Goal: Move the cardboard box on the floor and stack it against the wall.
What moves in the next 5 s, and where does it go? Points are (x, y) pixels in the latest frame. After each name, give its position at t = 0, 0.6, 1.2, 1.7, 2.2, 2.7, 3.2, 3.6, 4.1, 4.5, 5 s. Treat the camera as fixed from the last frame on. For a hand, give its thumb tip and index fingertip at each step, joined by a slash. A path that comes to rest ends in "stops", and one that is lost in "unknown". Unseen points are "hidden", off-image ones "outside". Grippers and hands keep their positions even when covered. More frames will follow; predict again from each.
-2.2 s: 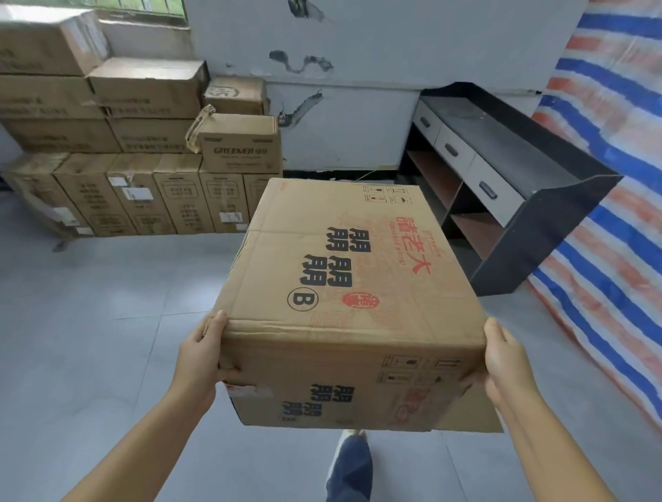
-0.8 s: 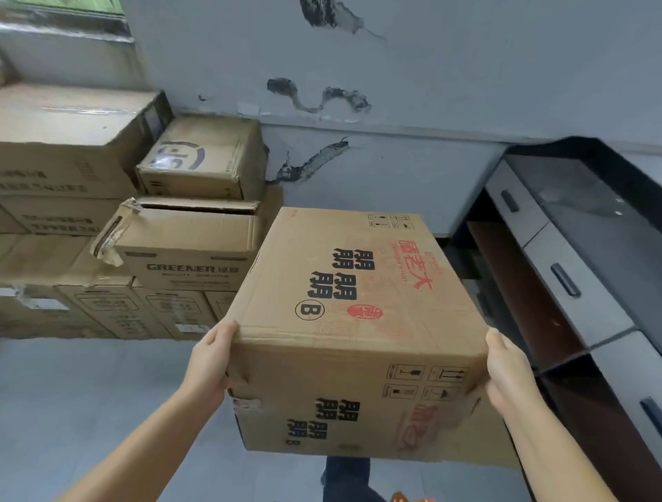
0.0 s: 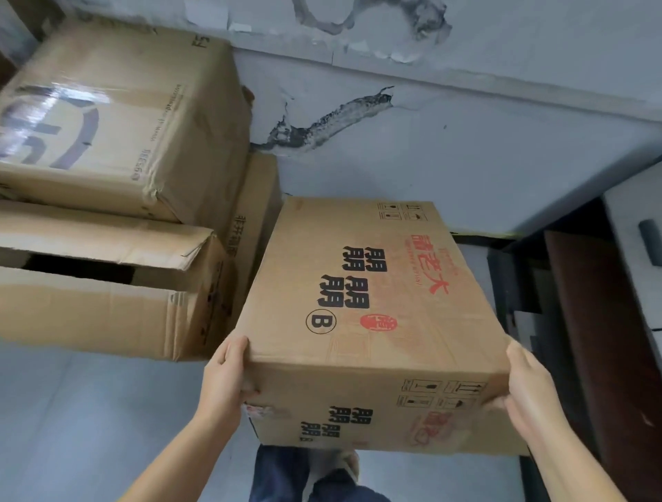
cardboard box with bold black and red characters: (372, 321) (333, 288) (330, 273) (333, 270) (333, 270) (333, 270) (333, 270) (333, 270) hidden hidden hidden
left hand: (241, 334)/(251, 326) (253, 320)/(249, 328) (268, 319)/(269, 316) (294, 279)/(299, 271) (334, 419)/(341, 346) (273, 426)/(314, 372) outside unknown
right hand: (514, 341)/(500, 329) (408, 329)/(400, 326) (393, 307)/(389, 305) (412, 284)/(415, 263) (614, 460)/(568, 376) outside unknown

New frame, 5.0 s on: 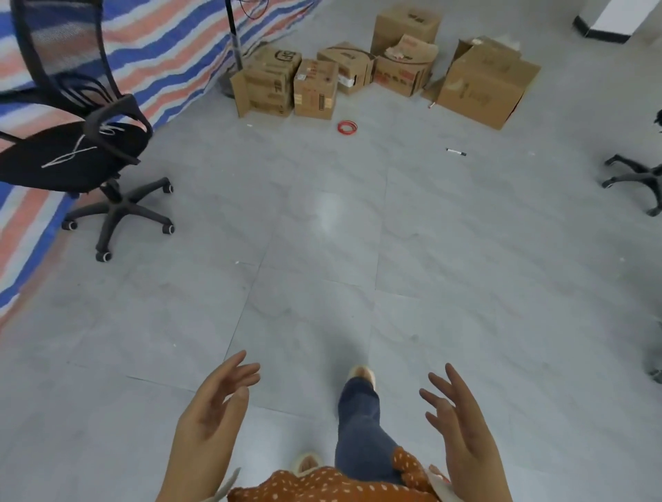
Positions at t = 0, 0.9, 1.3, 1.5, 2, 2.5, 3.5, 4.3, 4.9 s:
small cardboard box with red lettering and blue label: (316, 88) (316, 88) (316, 88) (316, 88) (316, 88) (316, 88) (316, 88) (318, 80) (325, 36)
left hand: (257, 387)/(252, 350) (315, 126)/(319, 115) (347, 48)/(351, 42) (363, 43)/(370, 32) (397, 26)/(405, 7) outside (320, 19)/(320, 13) (300, 71)/(301, 72) (311, 13)/(310, 14)
right hand: (448, 404)/(440, 359) (413, 157)/(414, 126) (417, 57)/(421, 58) (430, 42)/(432, 56) (454, 43)/(456, 19) outside (356, 16)/(353, 14) (332, 73)/(333, 78) (347, 12)/(344, 14)

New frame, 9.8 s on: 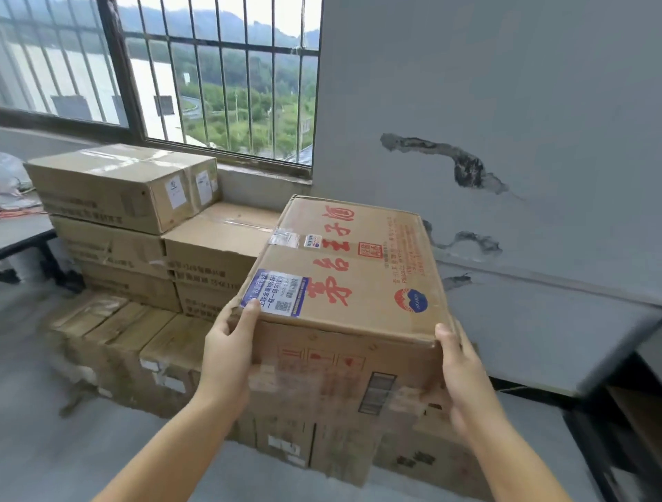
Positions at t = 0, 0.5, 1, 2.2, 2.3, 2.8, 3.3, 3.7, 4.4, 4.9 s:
small cardboard box with red lettering and blue label: (346, 305) (348, 229) (347, 211) (351, 216) (351, 216) (351, 216) hidden hidden hidden hidden
left hand: (255, 296)/(258, 287) (300, 215)/(303, 219) (312, 200)/(314, 202) (311, 316)/(310, 312) (315, 341)/(315, 332) (339, 421)/(359, 407) (267, 464)/(297, 465) outside unknown
right hand: (436, 315)/(434, 299) (405, 230)/(408, 227) (389, 215)/(394, 219) (408, 364)/(420, 348) (412, 382)/(427, 375) outside outside unknown

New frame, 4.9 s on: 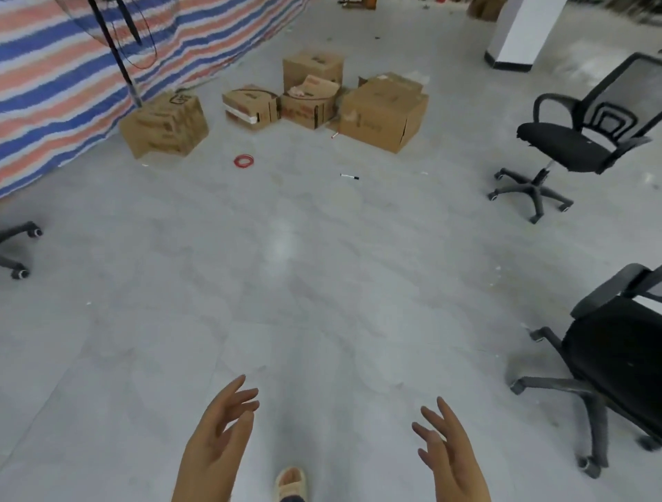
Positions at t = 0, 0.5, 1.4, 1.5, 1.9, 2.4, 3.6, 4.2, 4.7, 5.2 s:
left hand: (246, 416)/(253, 383) (364, 250)/(373, 229) (396, 116)/(399, 104) (394, 110)/(398, 97) (387, 93)/(393, 76) (395, 68)/(398, 57) (411, 38)/(411, 32) (410, 54)/(409, 51) (406, 91)/(403, 96) (400, 116)/(399, 125)
right hand: (418, 421)/(430, 400) (489, 242)/(488, 233) (472, 99)/(471, 103) (463, 88)/(461, 94) (451, 66)/(447, 84) (441, 62)/(443, 48) (445, 22)/(444, 28) (435, 44)/(433, 45) (427, 74)/(425, 77) (419, 96)/(419, 102)

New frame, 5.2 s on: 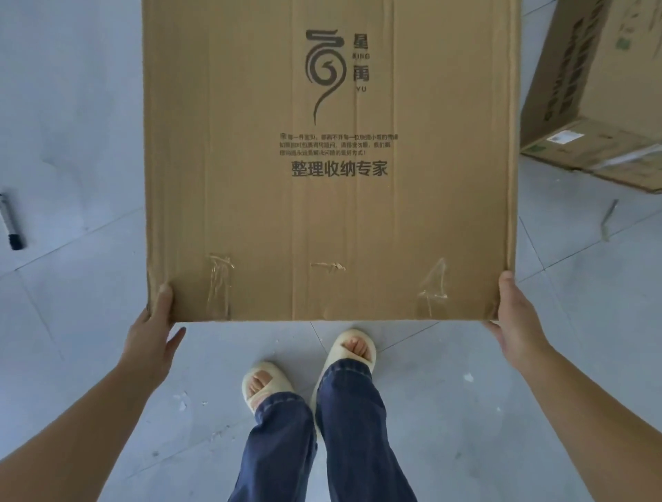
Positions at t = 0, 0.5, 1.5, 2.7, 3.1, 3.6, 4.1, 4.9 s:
large cardboard box with swirl logo: (331, 145) (300, 101) hidden hidden hidden hidden hidden hidden
left hand: (168, 284)/(165, 293) (54, 235)/(71, 232) unknown
right hand: (501, 271)/(486, 274) (558, 218)/(518, 229) unknown

